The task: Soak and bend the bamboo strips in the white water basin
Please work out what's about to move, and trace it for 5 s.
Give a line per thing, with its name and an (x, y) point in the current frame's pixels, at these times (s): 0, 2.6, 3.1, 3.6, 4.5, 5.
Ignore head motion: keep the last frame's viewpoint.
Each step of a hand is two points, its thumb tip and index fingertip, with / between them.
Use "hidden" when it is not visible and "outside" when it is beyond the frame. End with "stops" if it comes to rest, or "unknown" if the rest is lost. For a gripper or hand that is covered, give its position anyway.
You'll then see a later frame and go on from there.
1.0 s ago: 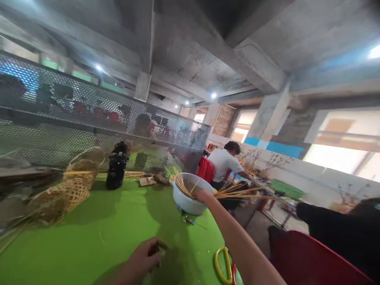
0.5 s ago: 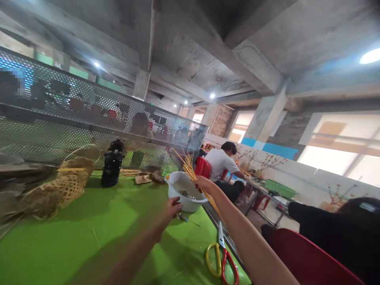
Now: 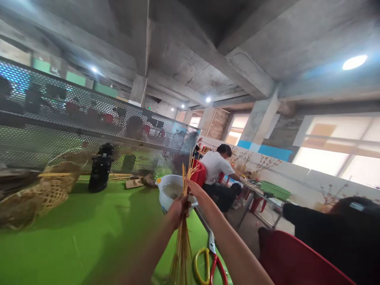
bundle of bamboo strips: (184, 218) (172, 222) (171, 219) (172, 217) (173, 210) (130, 152)
single thin bamboo strip: hidden (226, 232) (221, 233) (223, 207) (189, 188) (201, 184)
left hand: (190, 193)/(191, 195) (181, 197)/(182, 197) (180, 195)/(181, 195) (183, 196)/(183, 195) (183, 191)/(182, 194) (136, 137)/(137, 139)

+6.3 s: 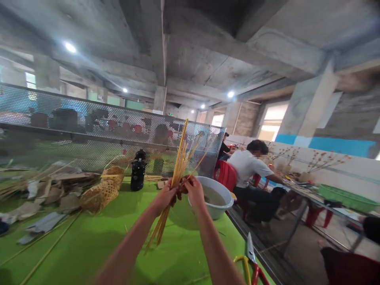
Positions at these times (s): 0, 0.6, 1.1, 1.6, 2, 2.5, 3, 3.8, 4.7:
bundle of bamboo strips: (174, 186) (186, 181) (190, 174) (180, 178) (185, 176) (190, 178) (212, 196) (188, 183) (205, 190)
left hand: (183, 186)/(181, 183) (189, 199)/(185, 199) (182, 215)/(179, 217) (184, 221)/(180, 225) (183, 217)/(180, 218) (178, 218)/(180, 206) unknown
right hand: (183, 177)/(184, 180) (187, 166)/(189, 159) (182, 171)/(179, 172) (168, 176)/(170, 178) (171, 180)/(173, 177) (177, 185)/(177, 184) (198, 194)/(197, 192) (176, 195)/(176, 194) (193, 192)/(191, 189)

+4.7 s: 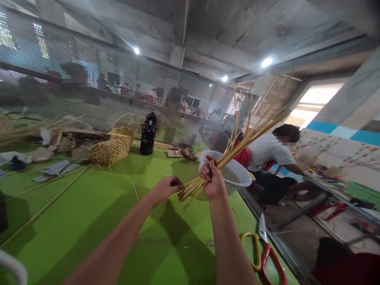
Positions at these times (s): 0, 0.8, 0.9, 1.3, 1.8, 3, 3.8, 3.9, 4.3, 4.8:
bundle of bamboo strips: (224, 161) (222, 160) (221, 160) (221, 161) (222, 163) (206, 161) (215, 174) (213, 175) (235, 178) (190, 177)
left hand: (185, 187)/(182, 188) (183, 190)/(183, 186) (183, 189)/(182, 185) (184, 188)/(181, 189) (179, 183)/(175, 186) (190, 188)/(189, 191) (174, 183)/(170, 187) (171, 183)/(169, 185) (215, 202)/(213, 197) (179, 159)/(182, 169)
right hand: (210, 160)/(207, 158) (207, 161)/(204, 159) (207, 161)/(204, 159) (207, 161)/(204, 159) (211, 161)/(207, 158) (190, 165)/(190, 162) (217, 160)/(212, 159) (216, 161)/(211, 160) (244, 167)/(234, 173) (206, 164)/(201, 172)

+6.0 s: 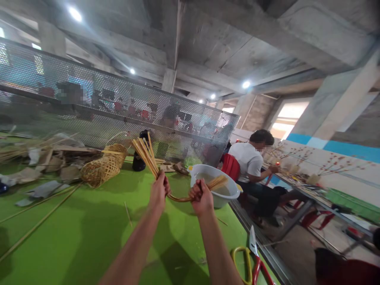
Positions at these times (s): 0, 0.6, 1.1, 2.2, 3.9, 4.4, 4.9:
bundle of bamboo strips: (180, 199) (178, 201) (182, 207) (184, 208) (211, 176) (212, 185) (214, 177)
left hand: (165, 170)/(165, 182) (162, 169)/(161, 181) (175, 176)/(172, 183) (185, 194)/(188, 192) (188, 177)/(187, 170) (210, 184)/(215, 183) (215, 185)/(215, 185)
right hand: (201, 178)/(198, 184) (204, 177)/(201, 184) (203, 177)/(198, 183) (184, 185)/(184, 184) (208, 163)/(208, 167) unknown

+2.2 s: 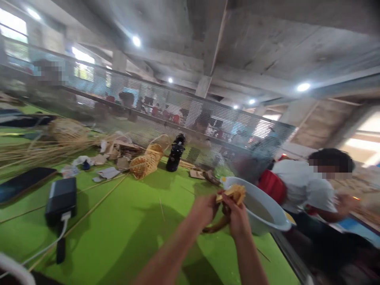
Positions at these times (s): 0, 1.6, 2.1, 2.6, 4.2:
bundle of bamboo strips: (220, 220) (253, 192) (253, 204) (257, 194) (262, 191)
left hand: (222, 205)/(225, 204) (226, 188)/(225, 179) (250, 202)/(257, 202) (258, 204)/(257, 204) (263, 207)/(263, 203)
right hand: (223, 195)/(222, 194) (251, 176)/(250, 181) unknown

